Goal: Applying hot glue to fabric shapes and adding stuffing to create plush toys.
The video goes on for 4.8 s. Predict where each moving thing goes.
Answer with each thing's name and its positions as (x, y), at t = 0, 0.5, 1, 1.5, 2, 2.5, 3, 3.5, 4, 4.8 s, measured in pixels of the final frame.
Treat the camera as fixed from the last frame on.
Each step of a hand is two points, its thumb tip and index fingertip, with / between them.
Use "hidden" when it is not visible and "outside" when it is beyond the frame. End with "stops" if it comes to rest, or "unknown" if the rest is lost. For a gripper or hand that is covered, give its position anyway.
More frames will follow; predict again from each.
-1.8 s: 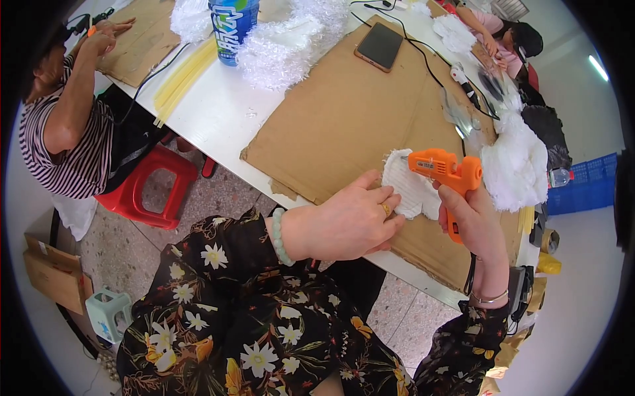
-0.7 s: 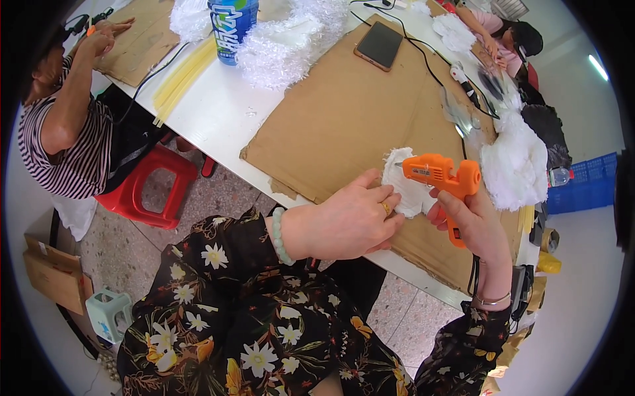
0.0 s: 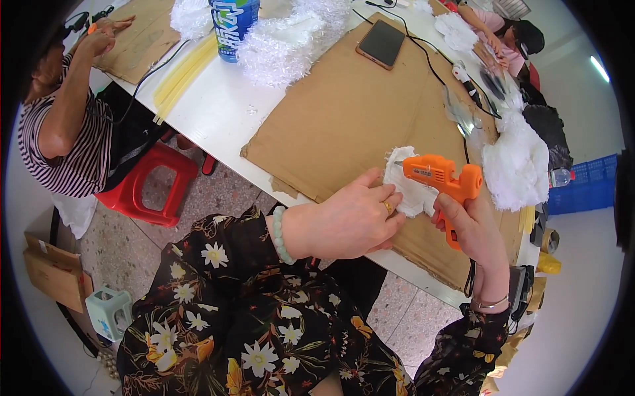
orange hot glue gun: (446, 182) (448, 178) (449, 178) (447, 174) (449, 174) (456, 179) (449, 177) (461, 175) (452, 180) (448, 178)
left hand: (382, 243)/(398, 215) (380, 243)/(396, 216) (381, 245)/(396, 218) (376, 240)/(395, 213) (377, 242)/(393, 214) (379, 243)/(392, 216) (380, 243)/(394, 215) (380, 242)/(396, 215) (376, 138)/(400, 123) (381, 131)/(413, 116)
right hand: (443, 195)/(436, 194) (443, 193)/(439, 187) (444, 191)/(440, 187) (441, 184)/(438, 201) (446, 179)/(436, 196) (453, 185)/(447, 184) (445, 186)/(440, 194) (472, 177)/(442, 175) (458, 179)/(432, 172) (454, 175)/(427, 171)

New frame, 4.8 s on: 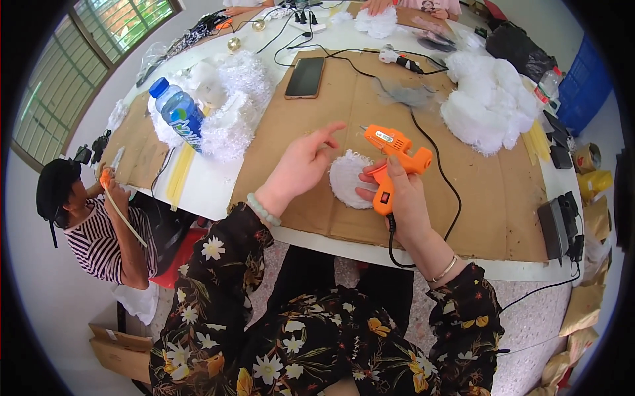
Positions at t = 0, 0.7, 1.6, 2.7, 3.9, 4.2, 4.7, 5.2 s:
orange hot glue gun: (395, 158) (395, 159) (393, 153) (387, 152) (481, 147) (460, 157) (438, 157) (468, 159)
white wing-shaped fabric piece: (352, 179) (352, 179) (352, 179) (353, 180) (369, 181) (369, 181) (371, 182) (367, 179)
left hand: (323, 151)/(342, 125) (318, 152)/(339, 125) (331, 168)/(336, 138) (319, 174)/(343, 155) (323, 170)/(357, 150) (323, 165)/(352, 143) (340, 178)/(368, 161) (356, 152)/(381, 132)
right hand: (395, 154)/(377, 163) (395, 154)/(377, 163) (391, 149)/(375, 159) (381, 154)/(368, 161) (488, 144)/(464, 142) (462, 153)/(445, 155) (437, 153)/(423, 160) (474, 162)/(451, 157)

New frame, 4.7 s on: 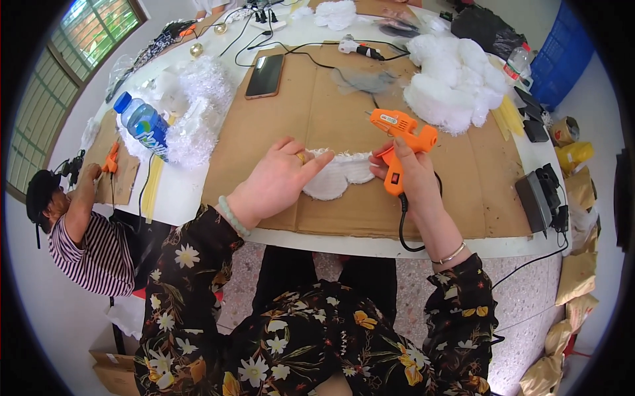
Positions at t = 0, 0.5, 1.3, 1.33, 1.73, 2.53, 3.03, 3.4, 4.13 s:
orange hot glue gun: (402, 141) (433, 140) (436, 146) (436, 144) (436, 149) (449, 155) (411, 128) (416, 133) (414, 137)
long translucent yellow glue stick: hidden hidden hidden hidden hidden hidden (494, 175) (485, 188) (473, 199)
left hand: (304, 172)/(330, 152) (315, 144)/(337, 121) (427, 179)/(423, 143) (426, 177)/(421, 142) (421, 178)/(420, 147) (433, 195)/(432, 145) (412, 172)/(405, 127) (412, 169)/(404, 125) (411, 177)/(406, 135)
right hand: (400, 137)/(387, 145) (438, 142)/(416, 139) (444, 180)/(434, 147) (443, 186)/(435, 154) (530, 128)/(529, 127) (520, 121)/(524, 121) (505, 222)/(509, 229) (493, 197)/(504, 197) (487, 218)/(488, 214)

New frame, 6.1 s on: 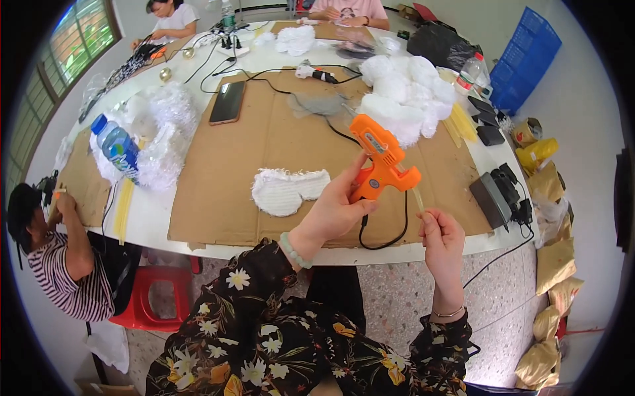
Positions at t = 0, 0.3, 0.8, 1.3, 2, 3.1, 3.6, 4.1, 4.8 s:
orange hot glue gun: (382, 162) (382, 163) (395, 157) (398, 155) (335, 180) (311, 191) (312, 195) (313, 196) (306, 186)
long translucent yellow glue stick: (421, 206) (422, 202) (448, 232) (422, 200) (433, 194) (419, 178) (419, 175) (419, 175) (411, 164)
left hand: (372, 204)/(360, 149) (373, 207)/(364, 152) (387, 207)/(361, 137) (387, 204)/(361, 132) (256, 193)/(250, 192) (254, 188)/(253, 187) unknown
right hand: (426, 214)/(419, 214) (426, 213)/(425, 212) (399, 209)/(397, 183) (393, 168)/(377, 159) (332, 209)/(321, 191) (309, 220)/(307, 214) (312, 223)/(311, 219) (315, 226)/(314, 220) (306, 214)/(308, 212)

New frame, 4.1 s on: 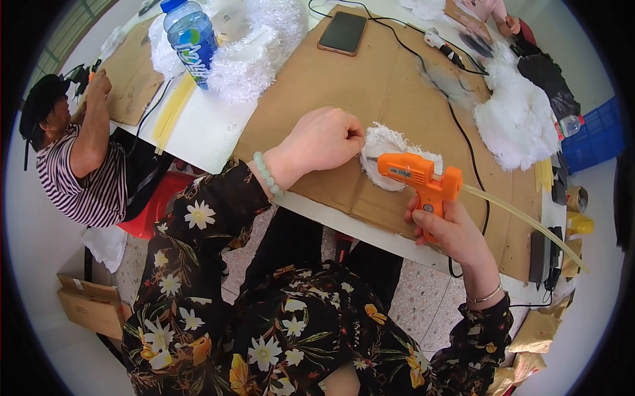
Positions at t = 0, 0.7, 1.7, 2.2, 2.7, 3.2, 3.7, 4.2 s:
orange hot glue gun: (425, 181) (422, 168) (425, 181) (434, 191) (432, 186) (431, 189) (447, 191) (463, 177)
long translucent yellow glue stick: (531, 220) (530, 207) (536, 211) (542, 219) (540, 215) (540, 217) (547, 219) (532, 213)
right hand: (415, 215)/(412, 206) (412, 197)/(410, 195) (420, 210)/(421, 215) (428, 228)/(427, 215) (426, 222)/(425, 210) (426, 227)/(426, 213) (438, 226)/(437, 210) (457, 203)/(447, 194)

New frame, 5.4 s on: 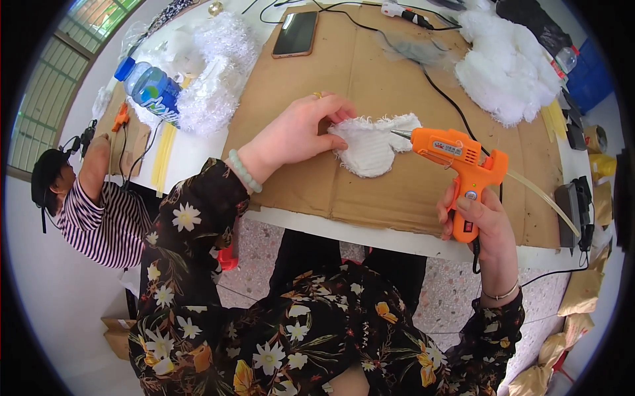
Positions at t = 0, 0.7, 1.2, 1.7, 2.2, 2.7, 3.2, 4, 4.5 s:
orange hot glue gun: hidden (463, 162) (463, 164) (463, 164) (468, 169) (500, 173) (504, 177) (493, 158) (477, 147)
white wing-shaped fabric piece: (372, 144) (378, 138) (379, 138) (382, 138) (387, 139) (385, 144) (380, 143) (389, 144) (391, 147)
long translucent yellow glue stick: hidden (541, 197) (541, 198) (542, 200) (558, 199) (572, 208) (571, 222) (586, 209) (584, 192)
left hand: (340, 141)/(351, 114) (345, 129)/(352, 98) (356, 161)/(376, 121) (360, 155)/(378, 124) (363, 145)/(391, 109) (385, 119)/(373, 104) (378, 135)/(385, 113) (401, 123)/(410, 104) (406, 114)/(405, 114)

